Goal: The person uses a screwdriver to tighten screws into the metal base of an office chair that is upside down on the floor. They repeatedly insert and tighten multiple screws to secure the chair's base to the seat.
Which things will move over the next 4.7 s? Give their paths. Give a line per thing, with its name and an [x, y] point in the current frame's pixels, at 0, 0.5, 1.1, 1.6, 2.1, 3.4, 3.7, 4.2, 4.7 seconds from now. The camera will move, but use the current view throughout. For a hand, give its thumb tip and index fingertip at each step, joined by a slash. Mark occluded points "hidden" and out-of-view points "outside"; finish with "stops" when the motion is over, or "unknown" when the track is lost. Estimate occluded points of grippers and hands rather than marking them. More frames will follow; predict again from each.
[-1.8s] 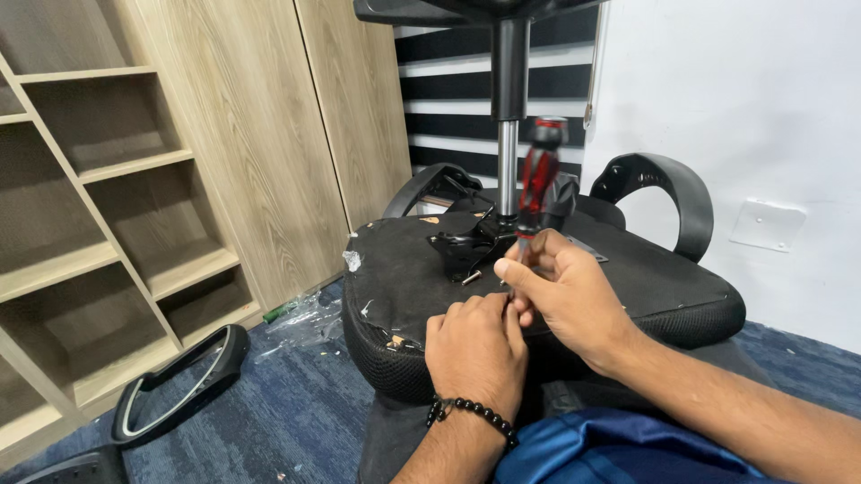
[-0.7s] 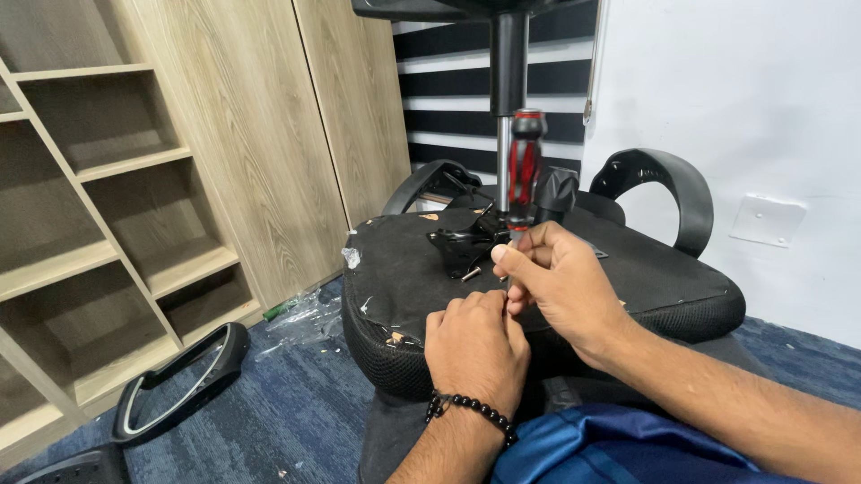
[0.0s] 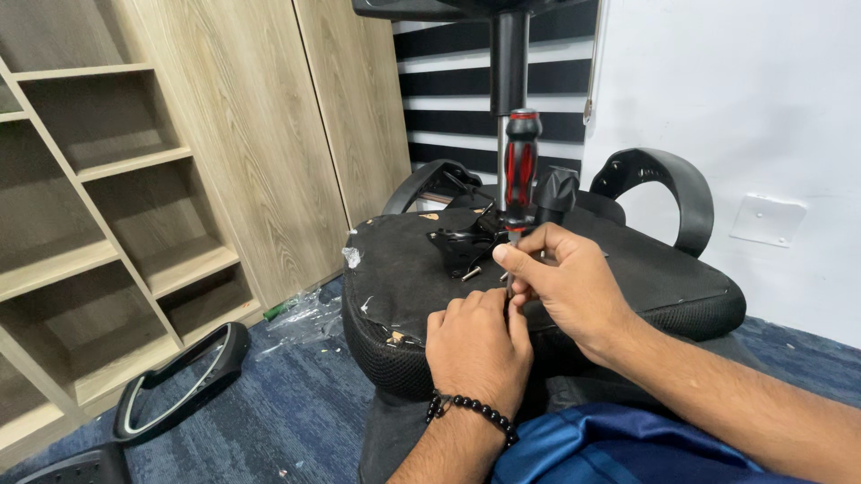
right hand: [503, 254]/[508, 264] [506, 255]/[496, 265] [503, 258]/[505, 259] [518, 253]/[493, 252] [501, 262]/[504, 266] [502, 262]/[508, 267] [504, 264]/[490, 252] [508, 266]/[498, 262] [511, 259]/[494, 251]

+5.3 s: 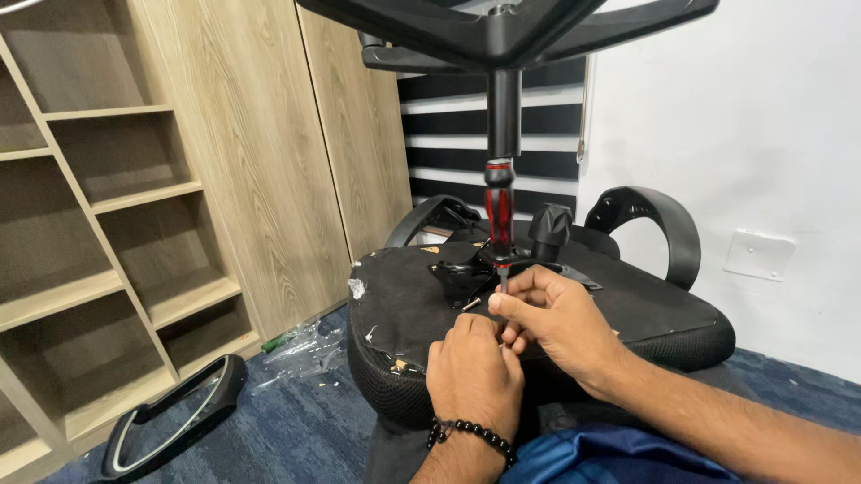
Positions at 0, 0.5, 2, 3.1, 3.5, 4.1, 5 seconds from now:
red and black screwdriver: [502, 246] [505, 246] [503, 251] [519, 252] [527, 251] [506, 255] [532, 252]
left hand: [508, 346]/[499, 333] [520, 346]/[502, 341] [527, 354]/[506, 339] [518, 343]/[508, 328] stops
right hand: [498, 301]/[498, 303] [506, 298]/[494, 293] [508, 297]/[490, 296] [509, 296]/[508, 297] [517, 290]/[499, 293] [511, 299]/[492, 293] [523, 290]/[505, 283]

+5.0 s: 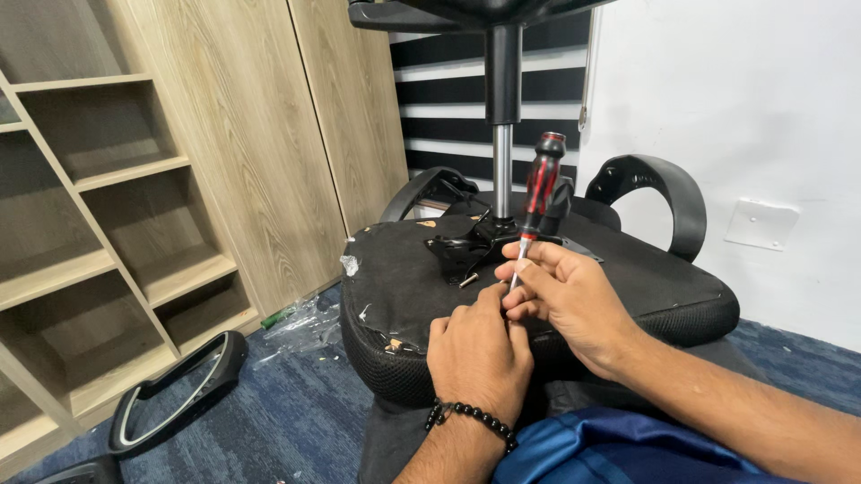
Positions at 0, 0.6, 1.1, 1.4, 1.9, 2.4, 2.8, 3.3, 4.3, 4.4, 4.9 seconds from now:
red and black screwdriver: [531, 222] [534, 222] [513, 223] [531, 223] [511, 224] [526, 223] [521, 226] [513, 226] [520, 224] [524, 224] [530, 226]
left hand: [518, 321]/[507, 296] [513, 317]/[505, 305] [522, 328]/[506, 310] [518, 321]/[507, 300] [523, 328]/[504, 315] [523, 328]/[502, 321] [513, 322]/[503, 304] [523, 329]/[502, 318] [520, 322]/[502, 311] stops
right hand: [522, 262]/[503, 256] [518, 260]/[515, 265] [507, 271]/[507, 270] [508, 273]/[510, 268] [510, 267]/[495, 269] [518, 264]/[498, 262] [504, 273]/[509, 275] [510, 269]/[494, 267] [516, 263]/[508, 270] [512, 267]/[508, 270] [512, 269]/[494, 272]

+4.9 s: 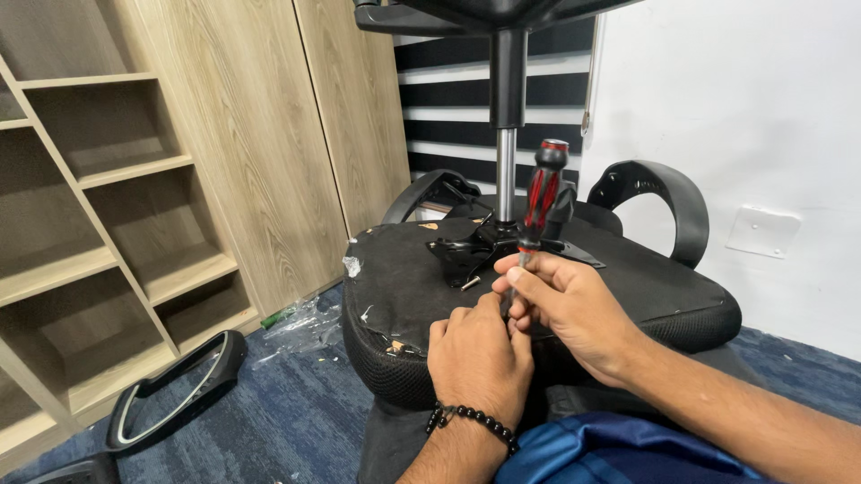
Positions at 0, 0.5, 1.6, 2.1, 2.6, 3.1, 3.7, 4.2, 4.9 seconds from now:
red and black screwdriver: [533, 230] [527, 228] [517, 229] [524, 231] [509, 230] [520, 230] [506, 233] [521, 231] [527, 229]
right hand: [514, 273]/[496, 275] [508, 274]/[512, 277] [510, 273]/[492, 269] [505, 278]/[512, 281] [511, 272]/[495, 274] [508, 278]/[506, 277] [508, 279]/[502, 274] [509, 276]/[513, 279] [512, 275]/[515, 275]

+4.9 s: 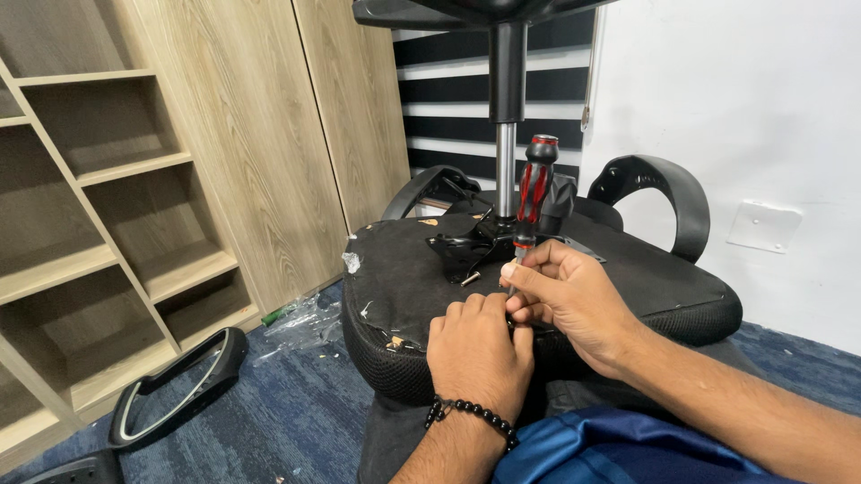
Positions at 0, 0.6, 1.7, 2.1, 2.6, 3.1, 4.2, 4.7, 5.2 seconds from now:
red and black screwdriver: [527, 225] [534, 226] [542, 228] [544, 228] [540, 227] [539, 228] [555, 231] stops
left hand: [525, 326]/[505, 317] [525, 324]/[506, 313] [527, 321]/[509, 311] [513, 312]/[508, 308] [510, 318]/[506, 324] [516, 312]/[507, 319] stops
right hand: [511, 270]/[515, 270] [516, 266]/[516, 274] [517, 270]/[525, 274] [514, 271]/[524, 274] [527, 262]/[506, 270] [519, 264]/[513, 282] [516, 269]/[532, 280] [522, 262]/[516, 281] [525, 263]/[508, 278]

